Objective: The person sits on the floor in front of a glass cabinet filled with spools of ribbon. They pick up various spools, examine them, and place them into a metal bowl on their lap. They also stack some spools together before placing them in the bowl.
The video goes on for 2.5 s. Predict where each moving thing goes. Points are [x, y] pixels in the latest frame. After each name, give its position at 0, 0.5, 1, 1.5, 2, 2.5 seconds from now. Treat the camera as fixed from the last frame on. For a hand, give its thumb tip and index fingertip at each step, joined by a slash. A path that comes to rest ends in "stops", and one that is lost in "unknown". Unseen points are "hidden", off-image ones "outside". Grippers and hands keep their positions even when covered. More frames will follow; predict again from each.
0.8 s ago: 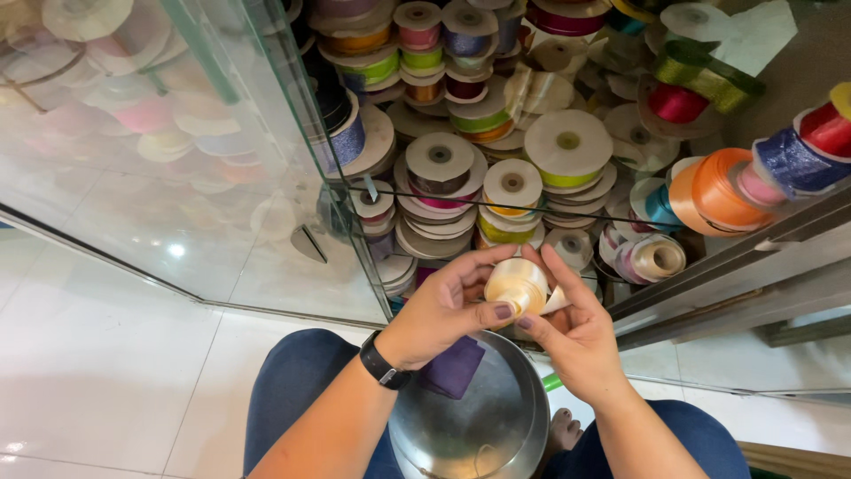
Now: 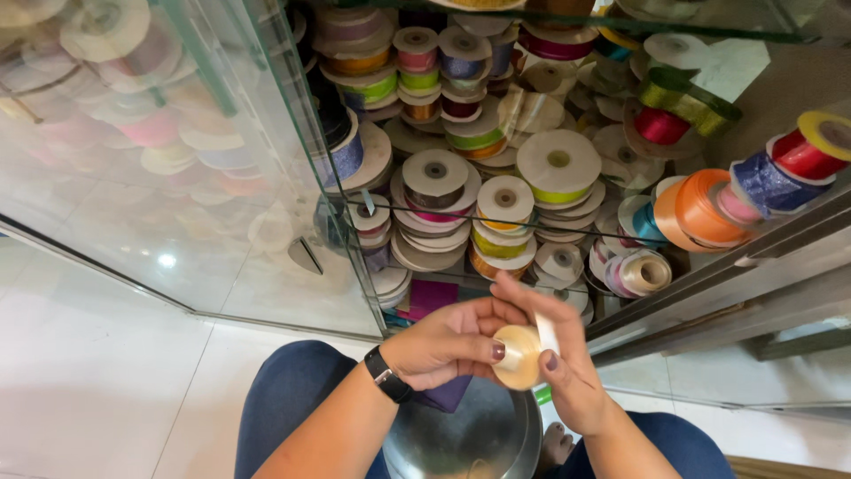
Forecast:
cream satin ribbon roll: [519, 357] [527, 351] [500, 288] [516, 298] [522, 306] [526, 312]
left hand: [505, 360]/[526, 330] [513, 376]/[538, 327] [503, 320]/[484, 261] [509, 321]/[500, 272] [521, 343]/[508, 292] [515, 336]/[506, 298]
right hand: [542, 362]/[509, 310] [556, 346]/[510, 319] [524, 341]/[541, 299] [535, 326]/[555, 301] [535, 337]/[564, 317] [533, 346]/[566, 328]

